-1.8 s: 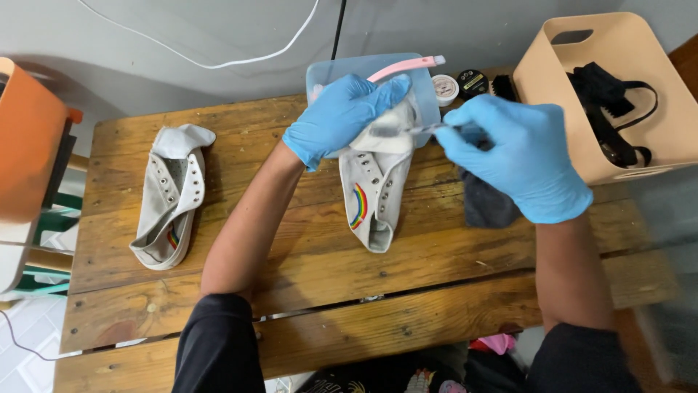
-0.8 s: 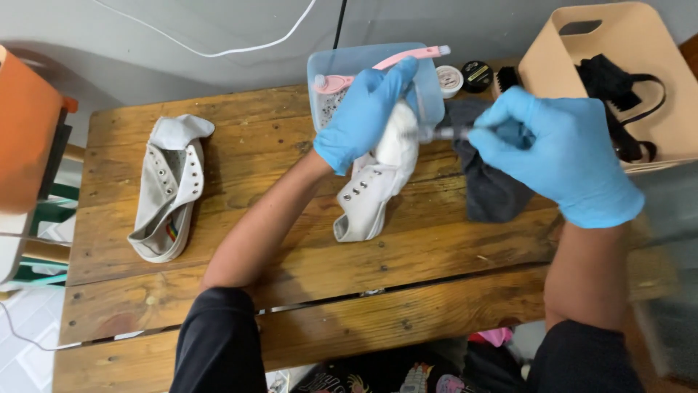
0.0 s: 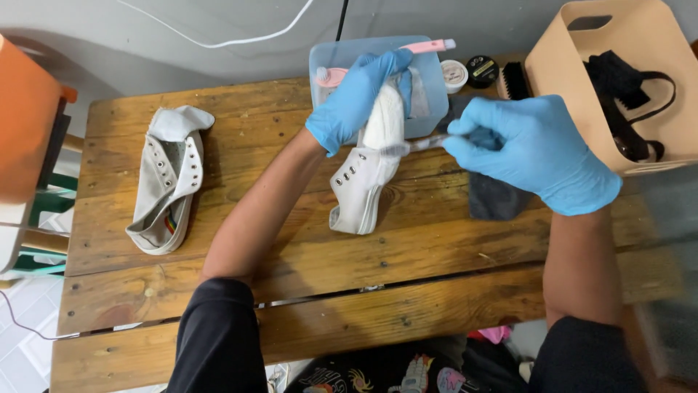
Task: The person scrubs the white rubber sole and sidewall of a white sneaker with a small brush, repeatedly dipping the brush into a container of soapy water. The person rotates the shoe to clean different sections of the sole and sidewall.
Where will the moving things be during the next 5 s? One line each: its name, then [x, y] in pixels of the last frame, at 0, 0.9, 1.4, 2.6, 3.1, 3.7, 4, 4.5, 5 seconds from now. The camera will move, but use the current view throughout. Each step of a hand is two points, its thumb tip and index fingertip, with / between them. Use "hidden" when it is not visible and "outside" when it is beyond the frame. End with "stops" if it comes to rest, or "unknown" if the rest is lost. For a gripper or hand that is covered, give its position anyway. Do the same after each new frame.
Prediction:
white sneaker with rainbow stripe: [370, 162] [371, 160] [369, 158] [374, 160] [369, 157] [354, 153] [346, 149] [354, 148] [363, 147]
clear-handled toothbrush: [423, 144] [428, 142] [427, 144] [439, 125] [418, 145] [406, 122] [385, 146] [394, 144] [411, 144]
left hand: [405, 52]/[418, 86] [421, 58]/[417, 118] [416, 56]/[411, 107] [421, 52]/[428, 93] [397, 47]/[406, 103] [378, 44]/[385, 89] [366, 40]/[371, 86] [376, 35]/[377, 74] [385, 38]/[400, 112]
right hand: [446, 138]/[463, 133] [449, 134]/[466, 138] [456, 139]/[467, 133] [459, 124]/[468, 128] [444, 145]/[452, 148] [439, 116]/[452, 127] [408, 139]/[414, 142] [416, 138]/[422, 141] [434, 136]/[447, 131]

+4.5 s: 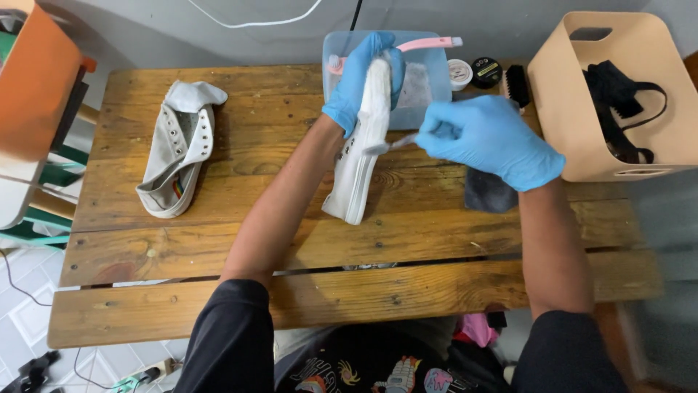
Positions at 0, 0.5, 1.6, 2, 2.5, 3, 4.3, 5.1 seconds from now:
white sneaker with rainbow stripe: [363, 144] [373, 140] [389, 152] [387, 152] [397, 148] [386, 150] [379, 142] [380, 141]
clear-handled toothbrush: [401, 143] [418, 143] [437, 156] [438, 131] [432, 136] [442, 123] [419, 162] [417, 140]
left hand: [392, 39]/[390, 75] [401, 39]/[410, 111] [464, 27]/[467, 115] [426, 18]/[465, 114] [416, 29]/[469, 114] [424, 22]/[457, 115] [415, 7]/[439, 101] outside/[442, 97]
right hand: [423, 139]/[428, 142] [441, 137]/[453, 133] [457, 151]/[461, 152] [464, 128]/[466, 132] [456, 132]/[472, 146] [463, 119]/[469, 129] [439, 166]/[437, 161] [434, 144]/[443, 140]

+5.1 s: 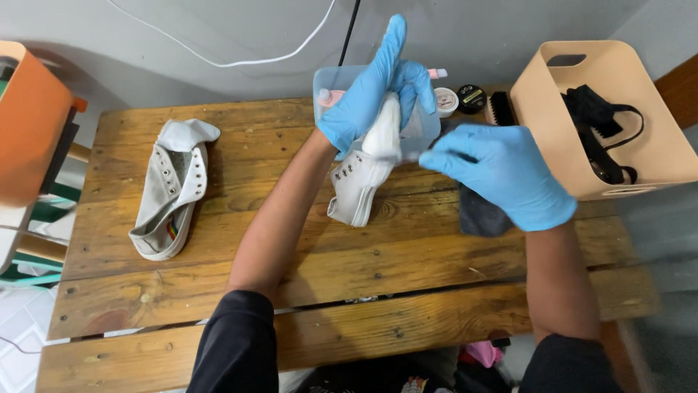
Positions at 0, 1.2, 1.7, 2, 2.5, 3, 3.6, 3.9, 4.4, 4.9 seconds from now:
white sneaker with rainbow stripe: [369, 162] [365, 158] [364, 156] [365, 158] [355, 173] [363, 167] [357, 150] [351, 155] [343, 155] [352, 153]
clear-handled toothbrush: [406, 158] [397, 166] [396, 153] [403, 141] hidden hidden [474, 46] [422, 102] [413, 131] [400, 114]
left hand: [397, 26]/[428, 116] [385, 25]/[411, 107] [377, 31]/[413, 99] [384, 22]/[416, 113] [407, 112]/[414, 117] [389, 28]/[435, 119] [372, 23]/[423, 90] [375, 19]/[422, 97] [375, 16]/[411, 106] [378, 16]/[413, 106]
right hand: [423, 162]/[431, 157] [412, 166]/[420, 158] [415, 153]/[425, 145] [419, 143]/[432, 140] [425, 115]/[419, 112] [413, 100]/[420, 115] [501, 59]/[505, 64] [450, 109]/[453, 99] [436, 129]/[438, 116] [425, 114]/[430, 117]

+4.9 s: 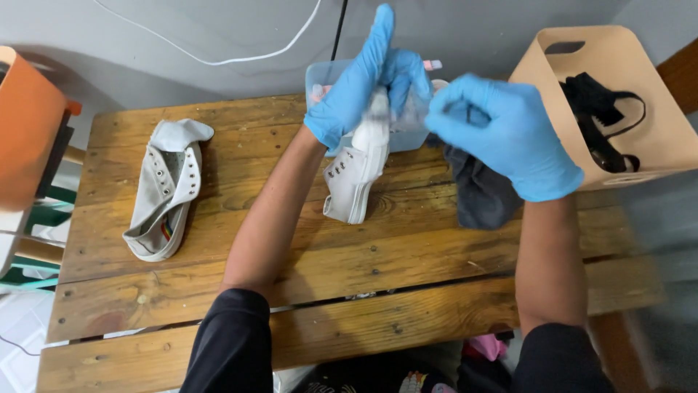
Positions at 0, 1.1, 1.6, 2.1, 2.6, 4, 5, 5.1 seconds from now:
white sneaker with rainbow stripe: [360, 159] [359, 160] [358, 155] [355, 153] [354, 152] [349, 149] [357, 157] [357, 155]
clear-handled toothbrush: [408, 116] [414, 99] [411, 121] [407, 105] [399, 136] [389, 133] [411, 106] [404, 126]
left hand: [387, 17]/[423, 109] [405, 29]/[432, 95] [397, 13]/[428, 101] [390, 10]/[422, 90] [385, 17]/[407, 98] [365, 8]/[402, 82] [383, 17]/[412, 112] [383, 21]/[422, 107]
right hand: [433, 116]/[439, 119] [439, 104]/[445, 102] [435, 120]/[437, 116] [431, 107]/[446, 110] [425, 133]/[432, 132] [416, 124]/[420, 133] [435, 106]/[447, 113] [430, 125]/[441, 129]

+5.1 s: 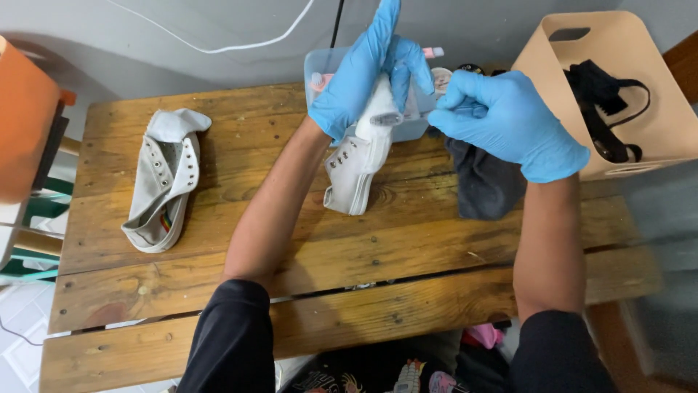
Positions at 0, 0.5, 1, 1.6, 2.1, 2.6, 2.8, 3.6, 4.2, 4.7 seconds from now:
clear-handled toothbrush: [410, 117] [425, 92] [409, 130] [408, 108] [411, 118] [406, 116] [398, 135] [399, 117] [403, 112] [414, 93]
left hand: [391, 6]/[430, 97] [395, 7]/[430, 96] outside/[432, 102] outside/[431, 96] outside/[429, 93] outside/[418, 85] outside/[411, 77] outside/[405, 83] outside/[425, 89] [391, 16]/[405, 85]
right hand: [437, 115]/[448, 119] [447, 92]/[463, 96] [434, 125]/[447, 127] [436, 108]/[449, 116] [439, 116]/[445, 119] [435, 106]/[445, 115] [423, 121]/[435, 126] [425, 110]/[436, 115] [431, 107]/[442, 115] [439, 94]/[448, 101]

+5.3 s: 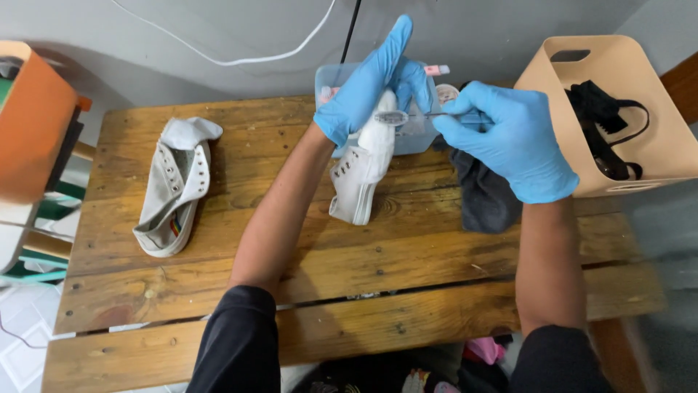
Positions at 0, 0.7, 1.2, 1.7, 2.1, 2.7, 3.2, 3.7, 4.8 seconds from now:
white sneaker with rainbow stripe: [364, 159] [366, 161] [367, 161] [366, 155] [366, 156] [368, 160] [368, 155] [375, 172] [386, 167]
clear-handled toothbrush: [419, 116] [414, 127] [417, 119] [402, 148] [401, 138] [409, 142] [416, 149] [454, 101] [452, 104]
left hand: [403, 27]/[426, 110] [410, 25]/[405, 114] [406, 30]/[405, 118] [395, 26]/[411, 101] [398, 22]/[422, 106] [400, 25]/[414, 112] [397, 16]/[418, 103] [410, 153]/[432, 88] [418, 141]/[441, 107]
right hand: [438, 117]/[452, 119] [436, 126]/[449, 127] [438, 114]/[453, 121] [422, 142]/[432, 146] [427, 126]/[433, 126] [433, 134]/[441, 140] [444, 145]/[458, 157] [480, 115]/[473, 106] [484, 113]/[474, 115]

